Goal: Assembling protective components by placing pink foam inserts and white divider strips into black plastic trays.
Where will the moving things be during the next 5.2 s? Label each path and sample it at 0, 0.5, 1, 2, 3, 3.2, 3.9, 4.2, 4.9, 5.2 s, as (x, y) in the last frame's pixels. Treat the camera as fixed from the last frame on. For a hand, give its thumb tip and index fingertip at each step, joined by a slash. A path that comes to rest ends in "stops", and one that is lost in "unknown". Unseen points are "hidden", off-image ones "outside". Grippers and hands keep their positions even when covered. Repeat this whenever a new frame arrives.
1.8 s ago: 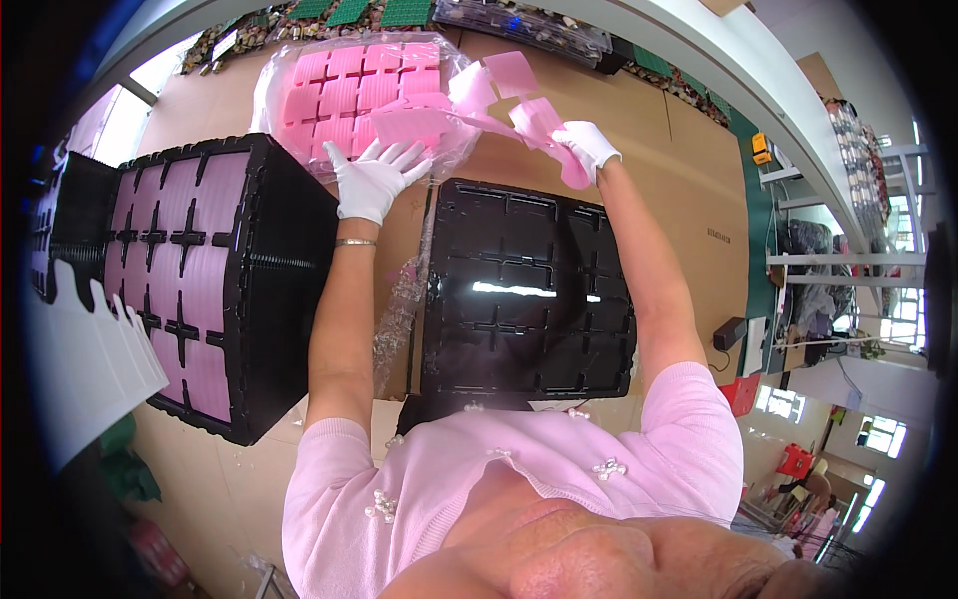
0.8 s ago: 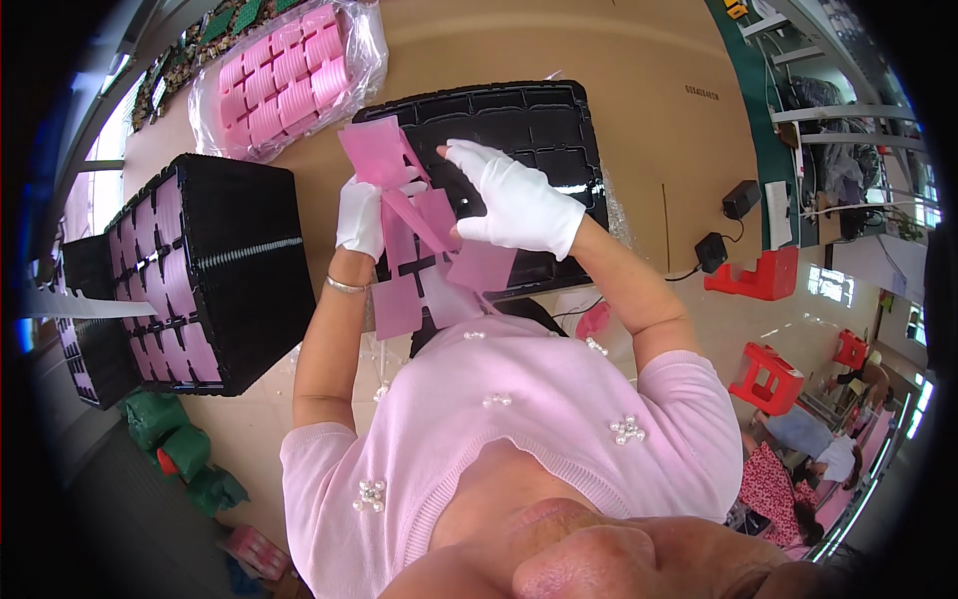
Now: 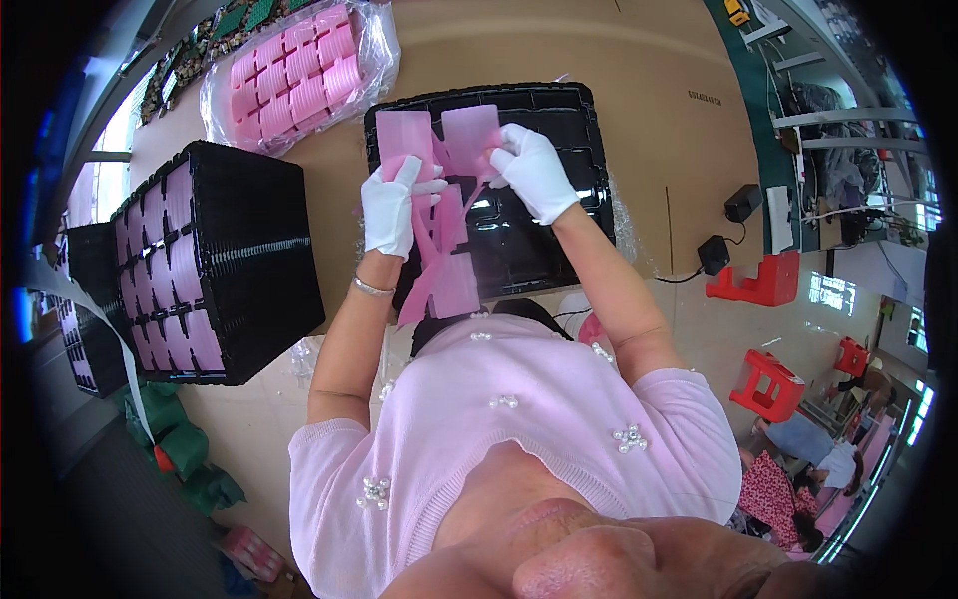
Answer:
pink foam insert sheet: (442, 202) (482, 206) (491, 221) (493, 196) stops
left hand: (415, 158)/(422, 158) (408, 169)/(413, 167) (408, 185)/(410, 182) (391, 151)/(380, 153) (395, 142)/(384, 145) (391, 144)/(380, 147) (390, 142)/(379, 149) (391, 142)/(378, 147) (393, 141)/(381, 145) (387, 142)/(369, 126)
right hand: (491, 153)/(488, 146) (588, 148)/(582, 146) (584, 145)/(579, 147) (574, 122)/(584, 122) (578, 117)/(586, 120) (575, 114)/(583, 118) (576, 115)/(583, 117) (575, 116)/(582, 119) (576, 114)/(584, 117) (581, 114)/(591, 105)

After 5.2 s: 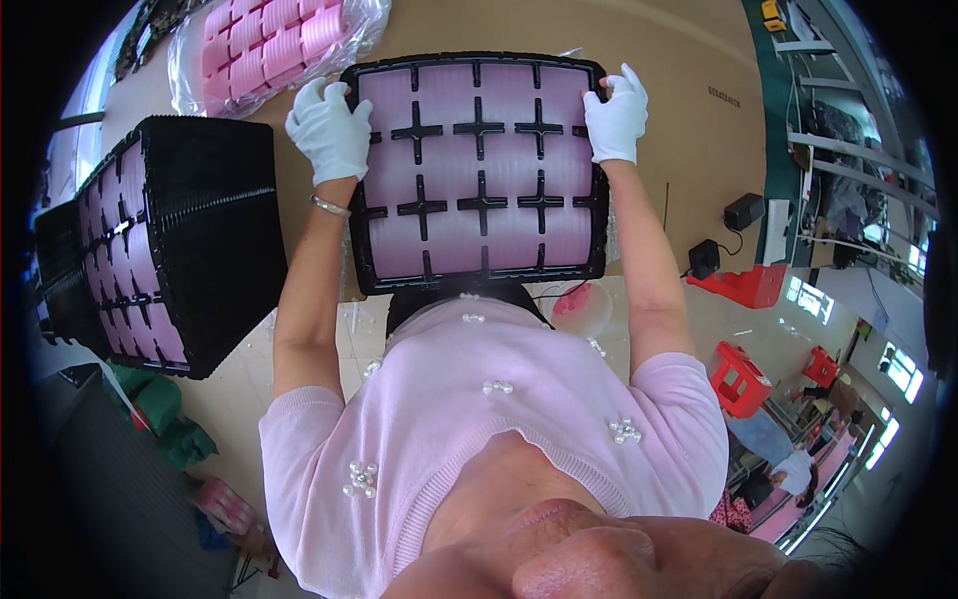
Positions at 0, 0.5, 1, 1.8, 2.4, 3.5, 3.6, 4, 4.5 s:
pink foam insert sheet: (481, 165) (480, 164) (479, 159) (486, 157) (478, 156) (473, 152) (479, 153) (479, 153) (304, 136)
black plastic tray: (481, 168) (481, 168) (481, 168) (481, 168) (481, 168) (481, 168) (477, 167) (477, 171) (309, 188)
left hand: (365, 105)/(345, 88) (390, 187)/(392, 86) (384, 192)/(391, 91) (386, 246)/(397, 160) (449, 241)/(456, 147) (309, 131)/(343, 158) (316, 124)/(367, 151) (312, 129)/(370, 145) (110, 151)/(140, 131)
right hand: (588, 93)/(602, 85) (558, 132)/(567, 72) (567, 162)/(561, 81) (571, 230)/(566, 148) (517, 236)/(498, 154) (619, 132)/(593, 131) (615, 133)/(587, 132) (618, 125)/(583, 125) (596, 64)/(521, 82)

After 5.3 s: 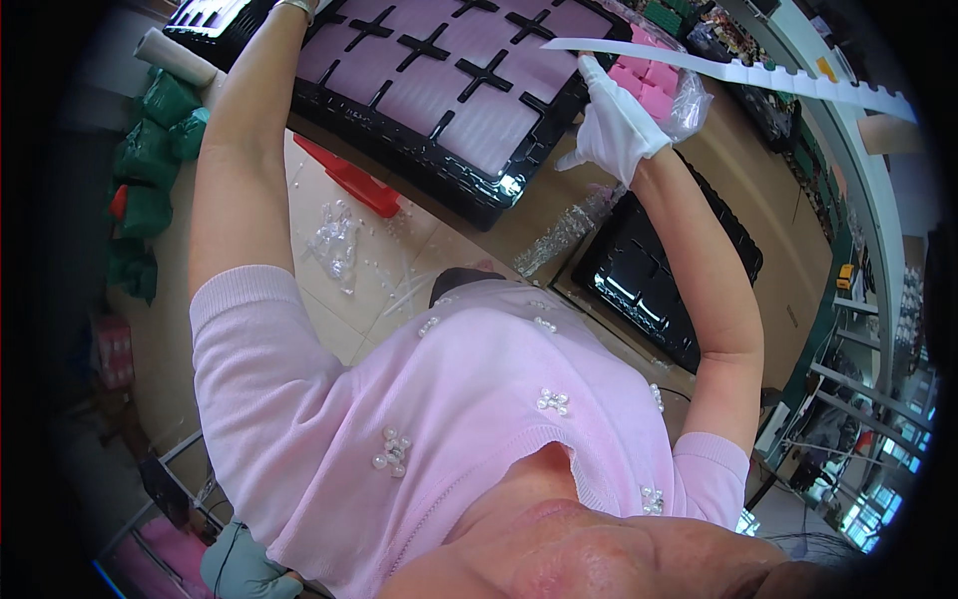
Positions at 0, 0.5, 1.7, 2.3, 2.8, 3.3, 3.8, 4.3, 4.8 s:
pink foam insert sheet: (442, 67) (424, 66) (467, 44) stops
black plastic tray: (442, 82) (430, 81) (469, 48) stops
white notched backing strip: (733, 70) (733, 70) (757, 34) (777, 180) (712, 209) (723, 174) (662, 111) (668, 133) (648, 116)
small adhesive tape tab: hidden hidden hidden hidden hidden (709, 275) (687, 195) (662, 179) (658, 177)
left hand: outside outside (747, 93)/(733, 101) (755, 256)/(752, 254) (714, 266)/(713, 262) (713, 256)/(712, 251) (651, 183)/(644, 192) (640, 179)/(635, 187) (640, 178)/(629, 186)
right hand: (588, 58)/(578, 73) (555, 66)/(560, 93) (730, 273)/(721, 263) (726, 267)/(723, 265) (687, 300)/(687, 288) (705, 283)/(713, 280) (697, 200)/(700, 200) (671, 179)/(670, 178) (668, 177)/(670, 176)

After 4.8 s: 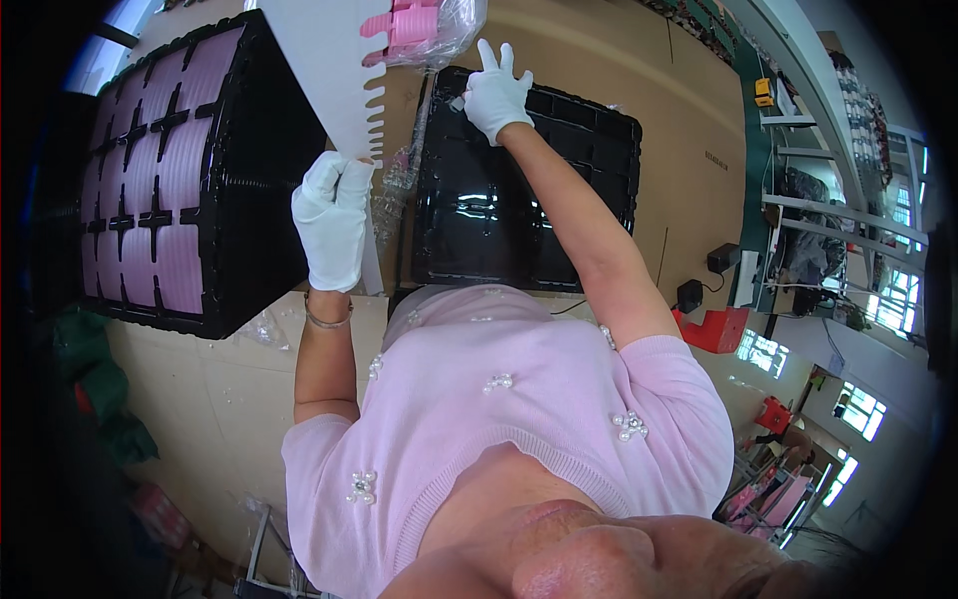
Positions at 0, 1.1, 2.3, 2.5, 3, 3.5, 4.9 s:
white notched backing strip: (337, 82) (430, 83) (468, 66) (449, 63) (477, 70) (433, 34) (525, 38)
left hand: (367, 163)/(360, 182) (376, 167)/(376, 162) (387, 165)/(386, 162) (391, 163)/(390, 162) (392, 162)/(390, 160) (458, 145)/(452, 147) (578, 188)/(567, 185)
right hand: (468, 97)/(472, 92) (471, 98)/(474, 92) (471, 96)/(476, 92) (469, 99)/(473, 97) (464, 105)/(465, 106) (646, 235)/(640, 234) (589, 186)/(590, 181)

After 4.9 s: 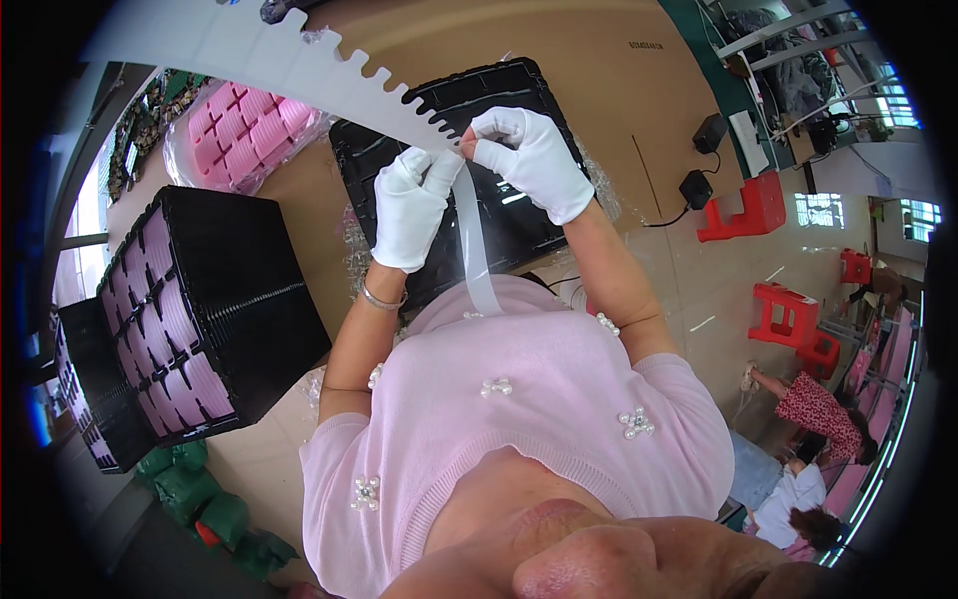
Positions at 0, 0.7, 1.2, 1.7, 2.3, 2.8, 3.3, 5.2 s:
white notched backing strip: (322, 82) (234, 125) (227, 148) (230, 154) (236, 148) (238, 132) (288, 90) (269, 178)
small adhesive tape tab: (461, 145) (528, 84) (525, 91) (521, 92) (524, 90) (522, 91) hidden hidden
left hand: (458, 159)/(451, 161) (335, 147)/(337, 135) (316, 170)/(324, 164) (334, 170)/(335, 157) (346, 166)/(353, 163) (347, 165)/(352, 161) (390, 144)/(391, 139) (340, 194)/(343, 185)
right hand: (465, 149)/(466, 145) (539, 86)/(542, 81) (530, 82)/(532, 83) (527, 85)/(531, 82) (528, 87)/(532, 85) (530, 90)/(530, 91) (653, 258)/(655, 259) (579, 195)/(586, 197)

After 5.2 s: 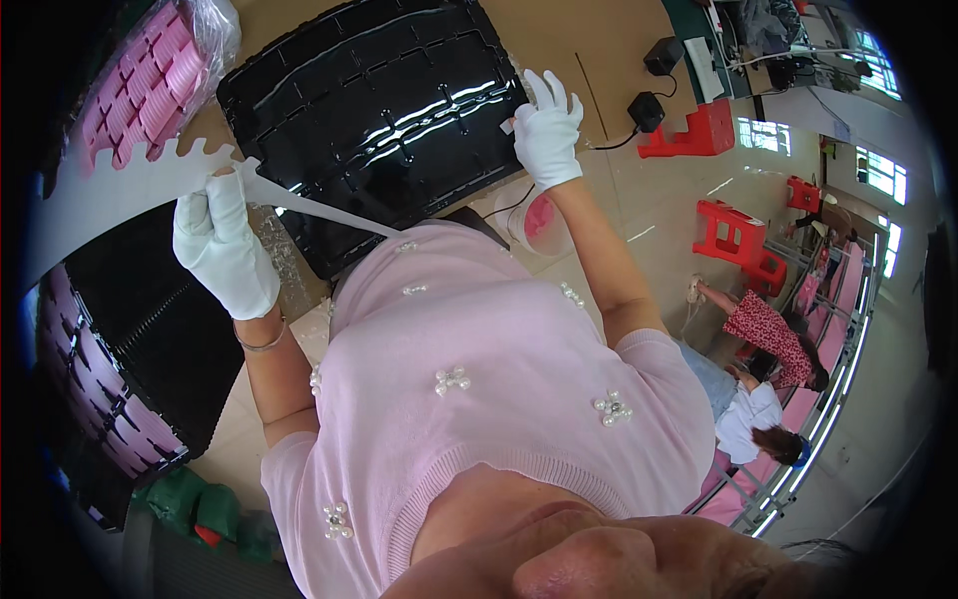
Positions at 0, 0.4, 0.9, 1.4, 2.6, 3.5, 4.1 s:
white notched backing strip: (135, 187) (137, 185) (140, 185) (138, 175) (168, 111) (159, 274) (172, 256)
small adhesive tape tab: hidden hidden hidden hidden (311, 163) (324, 219) (325, 218)
left hand: (218, 177)/(222, 163) (229, 176)/(233, 165) (230, 177)/(232, 166) (244, 173)/(248, 163) (292, 171)/(292, 168) (137, 297)/(131, 288) (153, 279)/(145, 272)
right hand: (515, 121)/(523, 123) (514, 121)/(521, 121) (513, 121)/(520, 121) (516, 129)/(519, 129) (325, 171)/(329, 164) (332, 207)/(330, 203) (326, 206)/(332, 200)

